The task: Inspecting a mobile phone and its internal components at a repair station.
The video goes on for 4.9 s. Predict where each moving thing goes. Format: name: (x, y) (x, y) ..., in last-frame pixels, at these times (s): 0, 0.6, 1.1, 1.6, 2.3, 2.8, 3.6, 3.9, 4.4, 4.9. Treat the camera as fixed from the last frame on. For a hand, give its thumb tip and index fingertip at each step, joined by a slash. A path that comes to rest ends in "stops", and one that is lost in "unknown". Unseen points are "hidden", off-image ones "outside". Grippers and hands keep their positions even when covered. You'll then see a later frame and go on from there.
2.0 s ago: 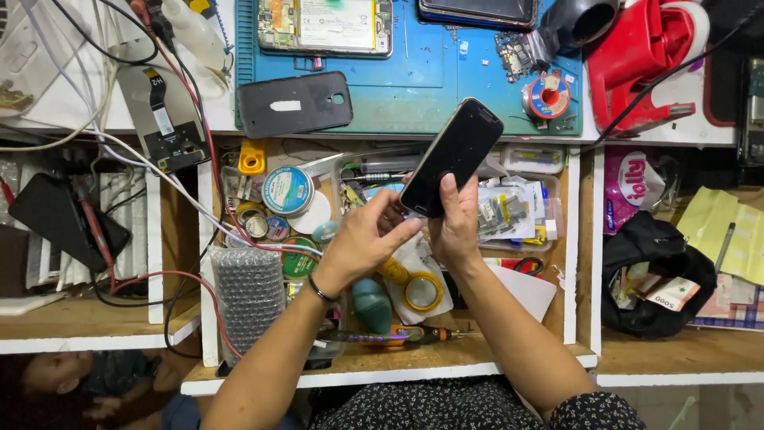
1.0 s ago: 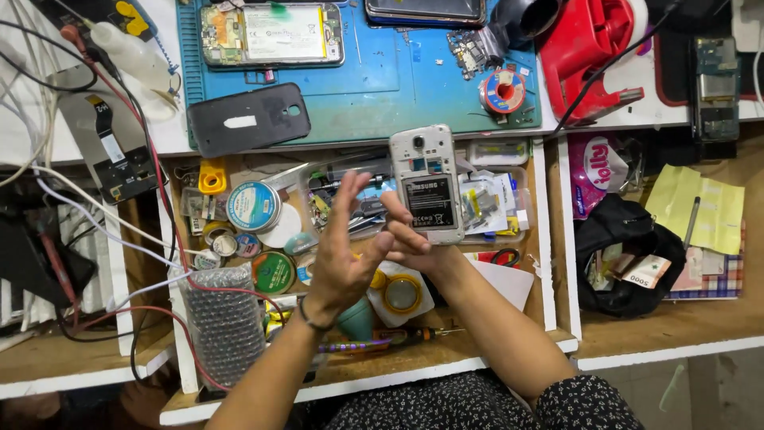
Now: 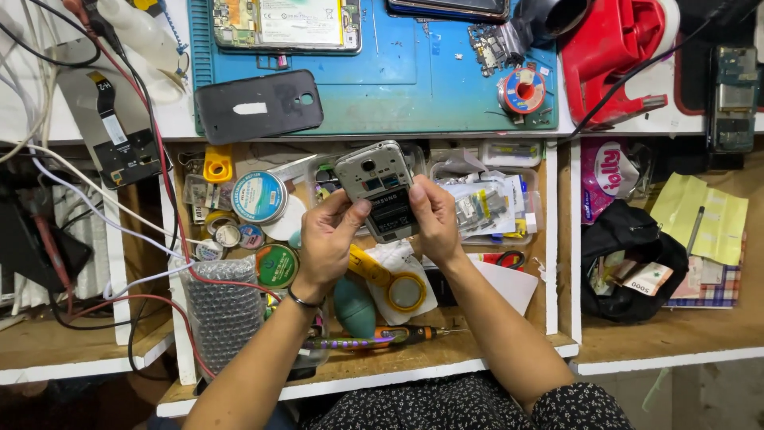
white Samsung phone with exposed battery: (380, 191) (390, 199) (399, 192) (410, 182) (445, 171) (430, 174) (397, 184) (402, 177) (396, 175) (389, 172)
left hand: (371, 202)/(375, 188) (389, 219)/(392, 193) (403, 238)/(404, 196) (411, 245)/(412, 202) (412, 239)/(410, 196) (413, 244)/(406, 193) (383, 219)/(385, 191) (365, 206)/(370, 176) (370, 208)/(364, 170) (363, 203)/(355, 167)
right hand: (412, 188)/(404, 210) (405, 170)/(379, 194) (398, 188)/(388, 210) (400, 178)/(404, 208) (431, 182)/(428, 193) (415, 183)/(414, 197) (380, 216)/(405, 148) (395, 184)/(421, 142) (414, 177)/(425, 138) (451, 172)/(409, 132)

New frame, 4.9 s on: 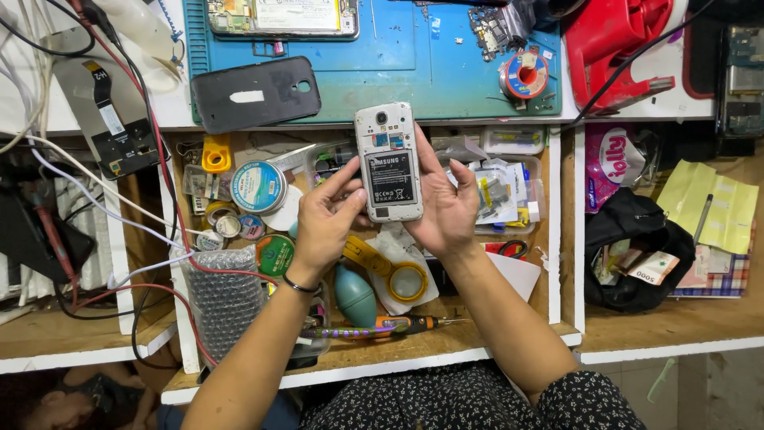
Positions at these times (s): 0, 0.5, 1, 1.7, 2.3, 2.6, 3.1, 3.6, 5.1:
white Samsung phone with exposed battery: (389, 162) (385, 166) (381, 170) (379, 174) (442, 139) (460, 130) (453, 136) (487, 122) (466, 129)
left hand: (363, 194)/(355, 159) (363, 195)/(360, 159) (364, 194)/(361, 159) (357, 193)/(358, 157) (341, 183)/(347, 158) (374, 206)/(377, 177) (371, 205)/(378, 186) (348, 184)/(355, 158) (347, 223)/(342, 202)
right hand: (452, 162)/(409, 122) (464, 169)/(402, 125) (464, 180)/(397, 133) (457, 191)/(392, 138) (445, 154)/(434, 119) (519, 139)/(455, 109) (516, 139)/(441, 114) (550, 139)/(475, 98) (530, 141)/(450, 106)

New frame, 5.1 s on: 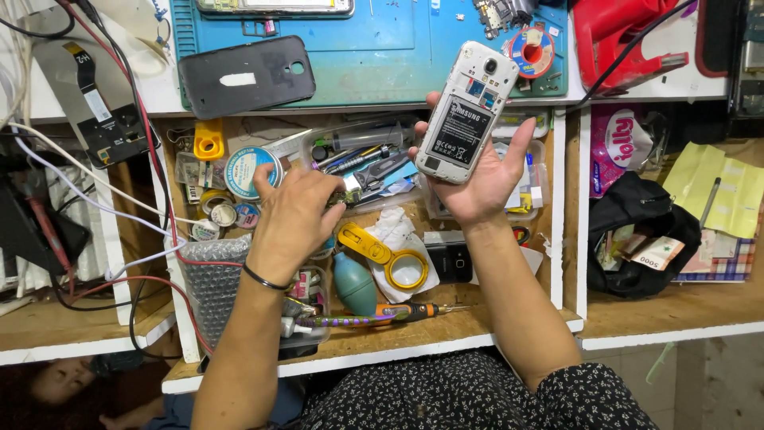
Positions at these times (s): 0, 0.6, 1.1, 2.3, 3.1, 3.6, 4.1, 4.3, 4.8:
white Samsung phone with exposed battery: (467, 112) (421, 148) (395, 163) (367, 182) (323, 179) (323, 184) (331, 185) (355, 182) (493, 108)
small green circuit board: (338, 196) (345, 164) (345, 167) hidden hidden (749, 71) hidden hidden hidden
left hand: (345, 212)/(338, 190) (336, 173)/(326, 156) (325, 163)/(333, 156) (337, 175)/(343, 171) (287, 171)/(283, 171) (289, 176)/(283, 174) (294, 178)/(296, 171) (323, 171)/(322, 166) (402, 236)/(408, 215)
right hand: (533, 124)/(449, 87) (443, 137)/(402, 116) (417, 149)/(376, 133) (402, 178)/(373, 149) outside outside outside (446, 184)/(470, 112) (499, 113)/(480, 75)

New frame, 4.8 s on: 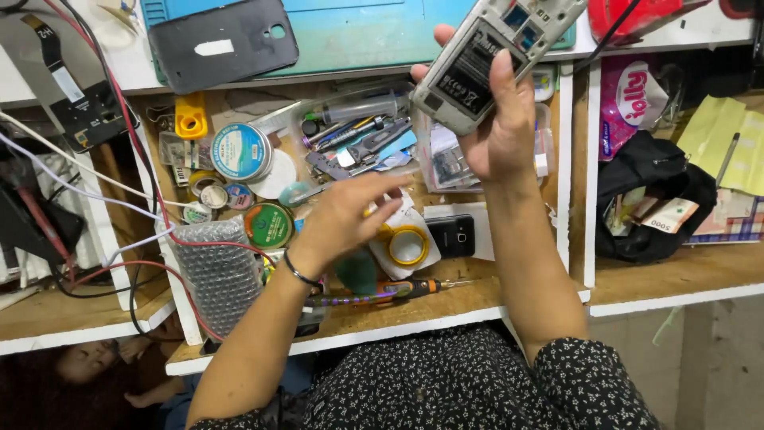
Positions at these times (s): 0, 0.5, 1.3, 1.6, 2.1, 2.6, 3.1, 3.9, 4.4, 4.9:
white Samsung phone with exposed battery: (492, 55) (484, 65) (498, 59) (494, 57) (483, 62) (483, 63) (472, 66) (463, 64) (440, 65) (436, 55)
yellow folding magnifier: (393, 239) (388, 246) (388, 180) (415, 247) (411, 257) stops
small black plastic phone part: (326, 166) (326, 166) (326, 166) (326, 166) (331, 167) (329, 140) (340, 136) (337, 132) (325, 123) (319, 120)
left hand: (400, 204)/(405, 182) (386, 227)/(393, 226) (392, 191)/(381, 182) (412, 248)/(409, 240) (310, 175)/(330, 159) (326, 150)/(324, 135) (337, 156)/(334, 135) (336, 153)/(332, 135) (325, 146)/(321, 132) (320, 143)/(318, 131)
right hand: (498, 60)/(477, 18) (499, 68)/(471, 40) (515, 61)/(491, 25) (527, 60)/(482, 25) (511, 64)/(465, 35) (511, 62)/(465, 33) (498, 63)/(454, 37) (474, 70)/(459, 44) (447, 82)/(443, 63) (457, 68)/(452, 76)

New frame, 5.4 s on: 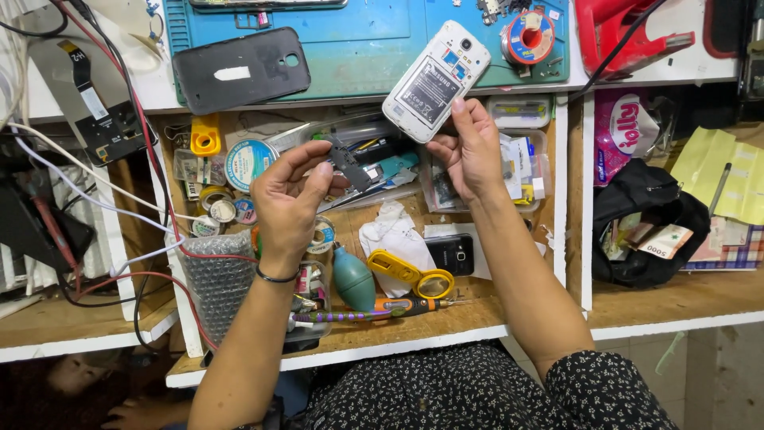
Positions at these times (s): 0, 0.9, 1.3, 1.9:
small black plastic phone part: (346, 164) (346, 174) (350, 178) (350, 182)
left hand: (328, 167)/(326, 147) (330, 173)/(329, 154) (335, 175)/(336, 159) (335, 179)/(338, 164)
right hand: (456, 102)/(453, 114) (597, 129)/(582, 135) outside (743, 56)/outside

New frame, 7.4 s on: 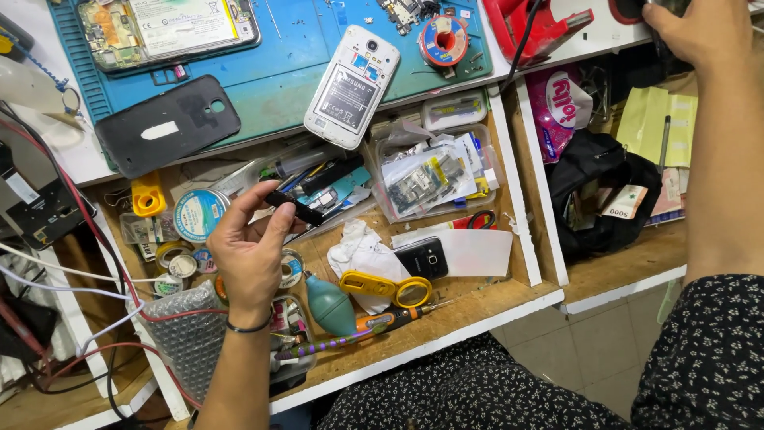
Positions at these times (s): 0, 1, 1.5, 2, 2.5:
small green circuit board: hidden hidden hidden (391, 246) (403, 212)
small black plastic phone part: (295, 208) (298, 207) (273, 220) (335, 247) (321, 237)
left hand: (291, 207)/(275, 185) (294, 207)/(278, 185) (265, 205)/(261, 191) (372, 248)/(370, 227) (356, 235)/(351, 210)
right hand: (650, 8)/outside outside unknown

